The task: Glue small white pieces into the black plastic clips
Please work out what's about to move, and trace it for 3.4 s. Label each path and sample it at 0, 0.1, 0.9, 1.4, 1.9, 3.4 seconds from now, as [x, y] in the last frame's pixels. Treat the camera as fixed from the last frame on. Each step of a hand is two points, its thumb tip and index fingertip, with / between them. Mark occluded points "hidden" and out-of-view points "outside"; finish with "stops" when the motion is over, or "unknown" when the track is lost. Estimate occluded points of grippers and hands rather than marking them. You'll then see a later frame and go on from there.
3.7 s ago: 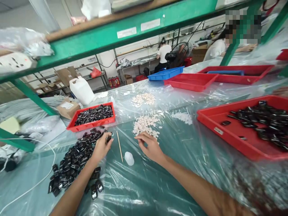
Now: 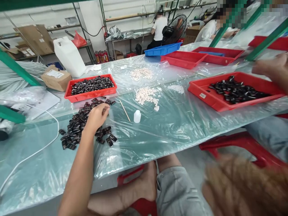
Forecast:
black plastic clip: hidden hidden [111, 127] [113, 122] hidden [119, 126]
left hand: [110, 110]/[111, 109] [115, 121]/[115, 121] [108, 133]/[112, 131] [116, 124]/[116, 121] unknown

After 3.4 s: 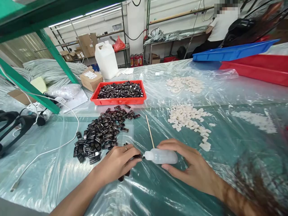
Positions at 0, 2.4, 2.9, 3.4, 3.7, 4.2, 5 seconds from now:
translucent white glue bottle: [162, 157] hidden [186, 155] [180, 151] [173, 160] [172, 172] [173, 175]
black plastic clip: [137, 157] hidden [140, 162] [145, 162] stops

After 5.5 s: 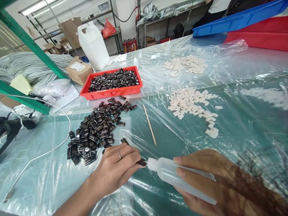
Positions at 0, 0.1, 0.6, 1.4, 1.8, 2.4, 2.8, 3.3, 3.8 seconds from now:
translucent white glue bottle: [177, 176] [177, 176] [179, 175] [160, 126] [161, 130] stops
black plastic clip: [142, 162] [142, 162] [143, 163] [137, 150] [178, 173] [168, 163] [162, 156] stops
small white piece: hidden hidden hidden hidden hidden [192, 116] [171, 159] [170, 155] [167, 156]
left hand: [142, 164]/[141, 161] [142, 164]/[140, 161] [142, 163]/[141, 161] [146, 156]/[142, 148] [185, 174]/[185, 169] [172, 167]/[170, 161] [170, 162]/[164, 156] [169, 162]/[165, 156] [168, 161]/[164, 163]
right hand: [180, 191]/[179, 171] [180, 193]/[179, 174] [185, 182]/[179, 166] [163, 131]/[160, 126] [197, 104]/[200, 112] [186, 119]/[191, 122] [171, 174]/[166, 164] [173, 157]/[164, 158] [170, 163]/[163, 165]

